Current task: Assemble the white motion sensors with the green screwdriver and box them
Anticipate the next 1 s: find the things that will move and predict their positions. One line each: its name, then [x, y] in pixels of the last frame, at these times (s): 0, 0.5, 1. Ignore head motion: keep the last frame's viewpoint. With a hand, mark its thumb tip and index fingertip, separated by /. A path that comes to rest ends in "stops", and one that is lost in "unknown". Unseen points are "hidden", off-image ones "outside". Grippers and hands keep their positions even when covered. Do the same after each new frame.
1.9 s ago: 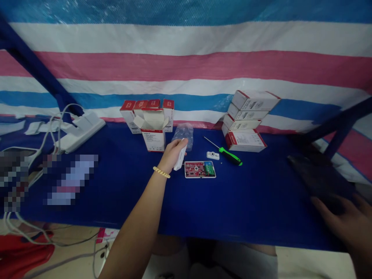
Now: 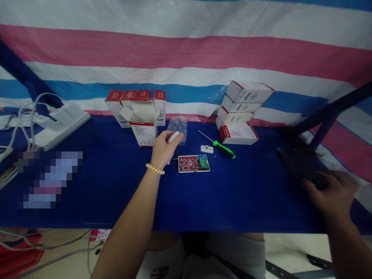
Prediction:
right hand: [303, 176]/[308, 172] [292, 176]/[311, 170] [294, 175]/[311, 166]

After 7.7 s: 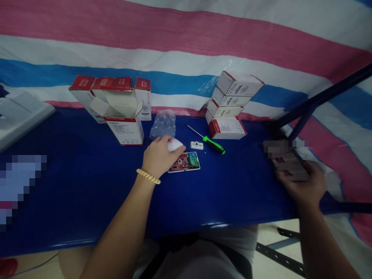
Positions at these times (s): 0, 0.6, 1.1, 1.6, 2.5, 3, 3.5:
white sensor cover: [172, 146] [170, 146] [165, 142] stops
black smartphone: [287, 161] [278, 161] [277, 160] [275, 161] stops
left hand: [183, 146]/[173, 141] [181, 145]/[172, 140] [177, 142]/[166, 135] stops
right hand: [275, 171]/[303, 161] [288, 172]/[291, 166] [289, 171]/[287, 163] [281, 166]/[281, 159] [280, 164]/[281, 159] [274, 161]/[279, 158] [282, 164]/[281, 157]

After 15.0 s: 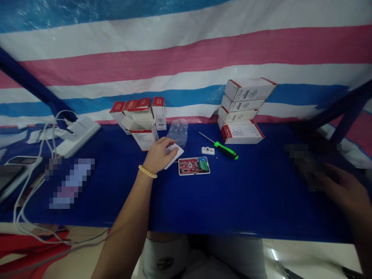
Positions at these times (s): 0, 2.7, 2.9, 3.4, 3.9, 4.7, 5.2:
white sensor cover: [173, 155] [175, 154] [175, 154] [175, 151] [192, 159] [182, 148] [178, 147]
black smartphone: [307, 167] [314, 171] stops
left hand: [176, 148]/[176, 144] [181, 151]/[181, 146] [178, 151]/[180, 147] [178, 152]/[177, 140] [198, 166]/[191, 149] [183, 151]/[183, 141] [191, 175]/[193, 159]
right hand: [319, 170]/[323, 163] [283, 147]/[297, 149] [263, 141]/[268, 147] [212, 155]/[212, 153] [196, 166]/[195, 145] [192, 179]/[189, 160] [220, 147]/[222, 145]

